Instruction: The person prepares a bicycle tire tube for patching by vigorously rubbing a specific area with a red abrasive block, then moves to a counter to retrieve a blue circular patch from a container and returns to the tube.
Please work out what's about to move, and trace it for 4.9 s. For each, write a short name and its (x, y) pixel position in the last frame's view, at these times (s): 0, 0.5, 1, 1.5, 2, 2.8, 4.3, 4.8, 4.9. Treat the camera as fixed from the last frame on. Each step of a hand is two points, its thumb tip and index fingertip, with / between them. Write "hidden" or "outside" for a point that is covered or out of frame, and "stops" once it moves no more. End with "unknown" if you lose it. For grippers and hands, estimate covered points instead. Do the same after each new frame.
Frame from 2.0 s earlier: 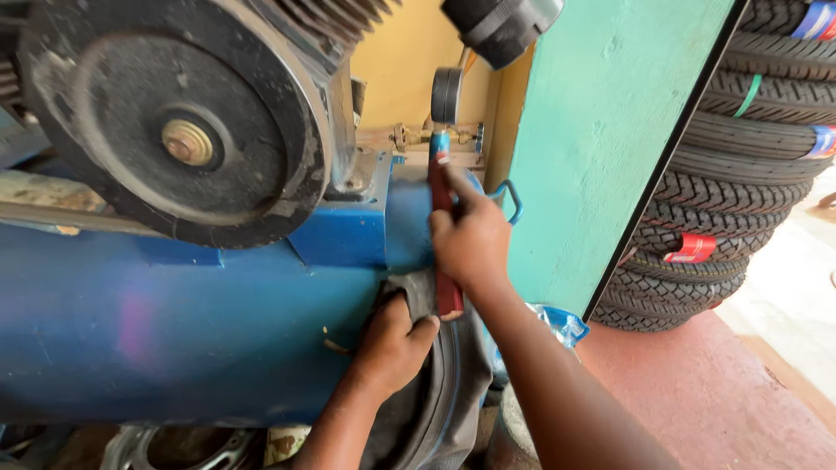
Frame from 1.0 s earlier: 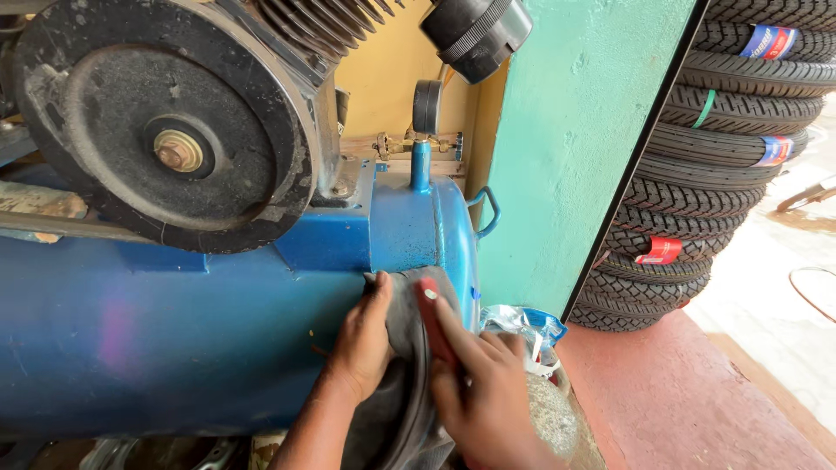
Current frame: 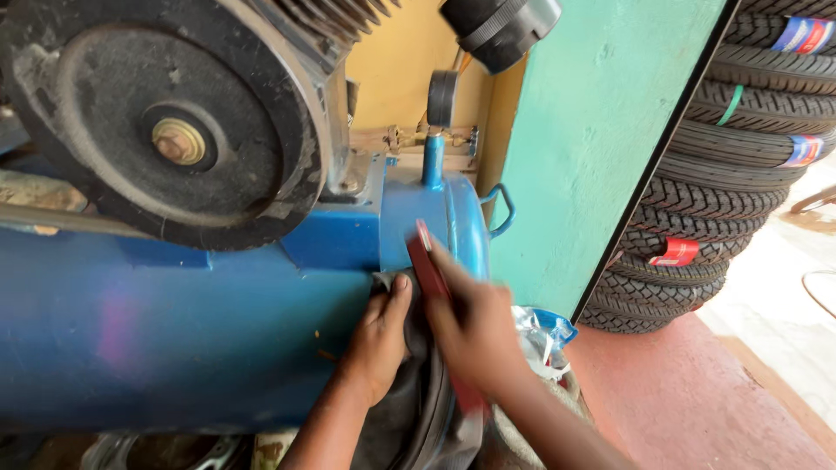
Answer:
black rubber inner tube: (418, 376) (428, 376) (438, 375) (434, 373) (424, 380) (439, 365) (441, 377) (441, 383) (443, 384)
red abrasive block: (447, 322) (435, 280) (430, 237) (442, 228) (458, 320) (494, 360) (489, 378) (479, 364) (462, 319)
left hand: (399, 282)/(419, 283) (406, 283)/(428, 293) (413, 279)/(430, 306) (418, 283)/(426, 304) (426, 315)/(439, 305) (431, 327)/(438, 292) (434, 324)/(435, 309) (433, 335)/(435, 325) (439, 333)/(426, 333)
right hand: (437, 297)/(427, 234) (430, 251)/(421, 195) (424, 210)/(421, 152) (438, 215)/(437, 153) (453, 290)/(460, 239) (490, 326)/(499, 265) (497, 368)/(507, 299) (477, 329)/(467, 266) (454, 284)/(452, 236)

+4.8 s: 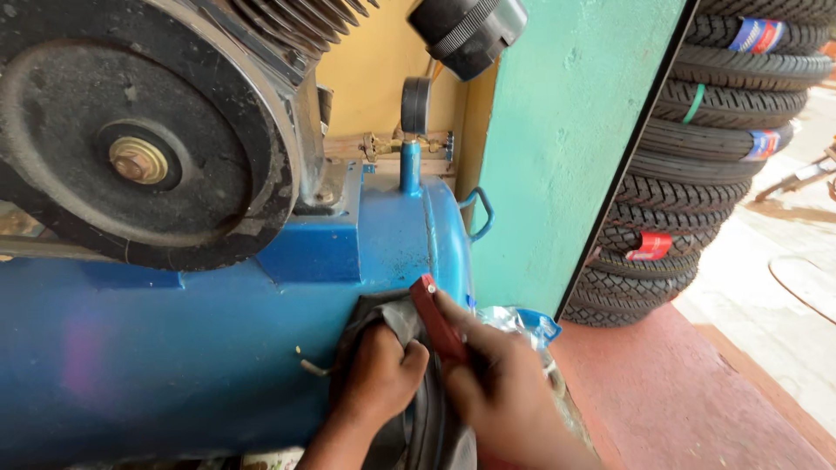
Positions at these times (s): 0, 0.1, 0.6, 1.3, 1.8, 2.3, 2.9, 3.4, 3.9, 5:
black rubber inner tube: (426, 392) (428, 392) (431, 388) (428, 387) (429, 386) (429, 391) (425, 381) (420, 384) (424, 391) (433, 375)
red abrasive block: (461, 372) (444, 327) (440, 282) (471, 373) (462, 362) (435, 299) (459, 307) (457, 369) (455, 374) (475, 314)
left hand: (417, 343)/(418, 333) (422, 341)/(410, 341) (422, 341)/(420, 327) (419, 340)/(418, 334) (419, 343)/(409, 333) (417, 340)/(417, 326) (418, 336)/(414, 328) (419, 336)/(422, 309) (420, 343)/(417, 331) (417, 341)/(419, 322)
right hand: (458, 337)/(445, 275) (435, 292)/(431, 243) (435, 252)/(437, 202) (458, 341)/(449, 278) (446, 322)/(437, 261) (431, 261)/(429, 211) (456, 276)/(461, 230) (447, 315)/(442, 266) (446, 314)/(440, 261) (470, 289)/(468, 241)

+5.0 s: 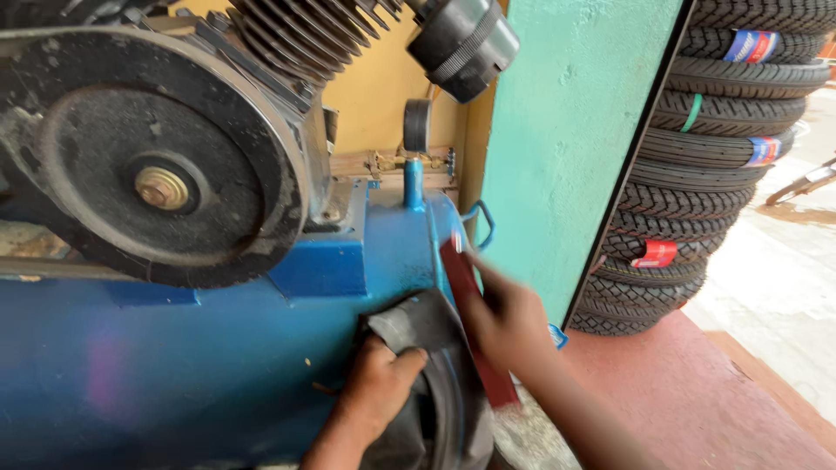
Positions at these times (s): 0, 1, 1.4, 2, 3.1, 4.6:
black rubber inner tube: (438, 384) (423, 392) (432, 392) (463, 456) outside (414, 466)
red abrasive block: (478, 324) (445, 326) (540, 364) outside stops
left hand: (422, 351)/(423, 332) (421, 348)/(426, 319) (372, 307)/(402, 306) (409, 329)/(453, 347) (357, 292)/(394, 358) (381, 278)/(380, 353)
right hand: (472, 299)/(470, 252) (446, 299)/(444, 240) (536, 340)/(550, 312) (641, 232)/(618, 252) (489, 328)/(431, 341) (469, 357)/(394, 364)

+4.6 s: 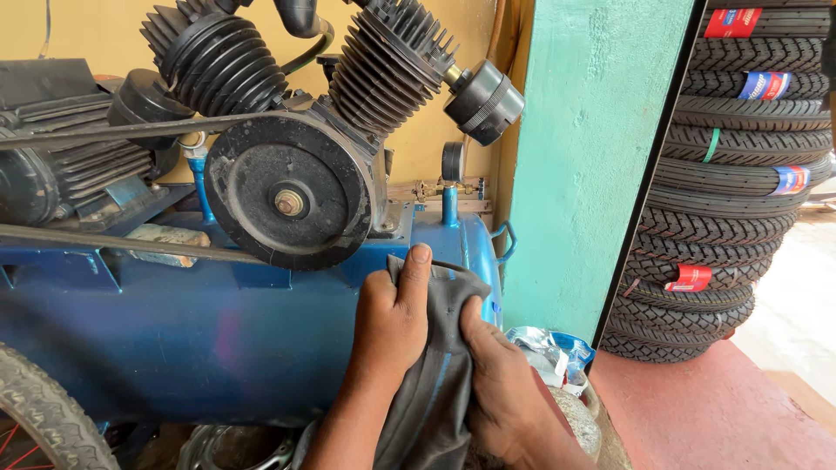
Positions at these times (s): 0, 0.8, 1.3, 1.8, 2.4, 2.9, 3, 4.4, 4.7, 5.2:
black rubber inner tube: (436, 366) (495, 339) (491, 338) (457, 356) (417, 342) (413, 347) (410, 346) (452, 333) (464, 328) (430, 352)
left hand: (420, 248)/(419, 301) (491, 349)/(493, 311) (491, 365)/(487, 305) (449, 314)/(453, 292) (390, 251)/(394, 295) (384, 245)/(387, 293) (382, 245)/(384, 292) (443, 344)/(451, 311) (470, 385)/(474, 326) (431, 327)/(436, 310)
right hand: (472, 301)/(427, 309) (560, 257)/(485, 259) (551, 255)/(481, 263) (482, 281)/(453, 289) (446, 289)/(399, 293) (451, 279)/(402, 292) (448, 280)/(400, 295) (488, 257)/(480, 234) (489, 256)/(486, 231) (450, 298)/(433, 299)

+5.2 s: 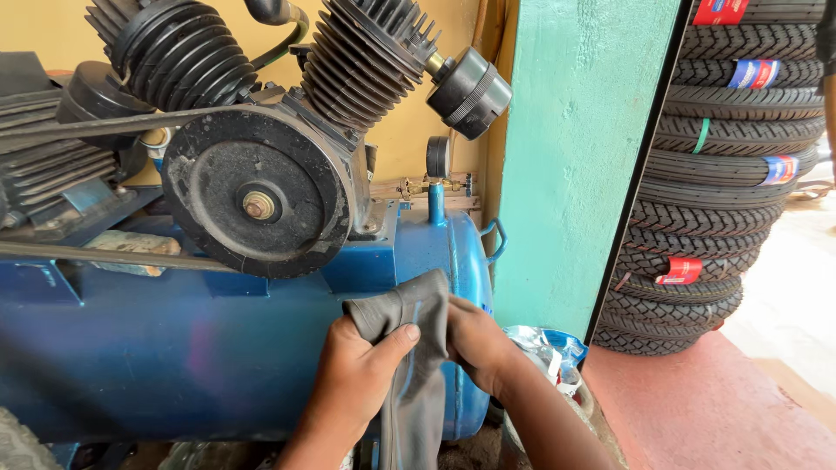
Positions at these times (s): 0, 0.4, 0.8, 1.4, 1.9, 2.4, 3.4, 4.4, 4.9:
black rubber inner tube: (418, 359) (444, 362) (437, 352) (430, 352) (435, 350) stops
red abrasive block: (544, 417) (544, 417) (539, 399) (449, 312) (456, 298) (436, 285) (418, 266) (439, 238) (435, 250)
left hand: (418, 333)/(423, 314) (454, 317)/(445, 302) (447, 314)/(441, 300) (440, 304)/(443, 299) (433, 316)/(438, 300) (438, 315)/(441, 306) (438, 311)/(441, 299) (437, 310)/(438, 301) (436, 313)/(437, 307)
right hand: (439, 299)/(421, 301) (526, 385)/(546, 373) (534, 410)/(551, 401) (479, 319)/(475, 318) (481, 309)/(489, 294) (467, 339)/(471, 285) (459, 297)/(459, 253) (469, 248)/(474, 211) (477, 255)/(482, 221)

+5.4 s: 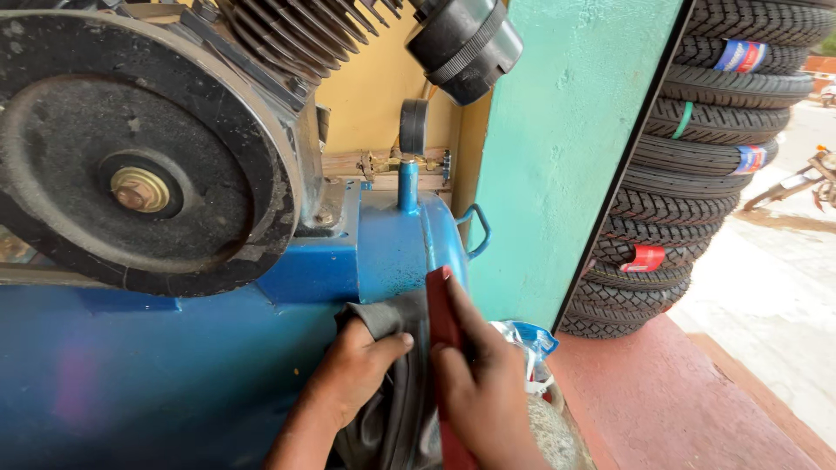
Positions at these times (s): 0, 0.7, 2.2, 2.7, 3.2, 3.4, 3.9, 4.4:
black rubber inner tube: (405, 379) (415, 378) (392, 421) (446, 425) (452, 380) (450, 377) (454, 388) (473, 404)
red abrasive block: (452, 372) (466, 275) (527, 371) (510, 342) (533, 315) (528, 378) (526, 402) (567, 350)
left hand: (407, 337)/(414, 307) (411, 340)/(419, 312) (361, 380)/(369, 356) (422, 395)/(429, 366) (419, 354)/(425, 331) (422, 353)/(416, 342) (435, 355)/(420, 347) (433, 375)/(449, 335)
right hand: (460, 312)/(464, 257) (469, 254)/(473, 208) (511, 335)/(508, 266) (492, 327)/(478, 300) (516, 314)/(512, 278) (505, 364)/(515, 249) (521, 317)/(533, 207) (558, 330)/(585, 293)

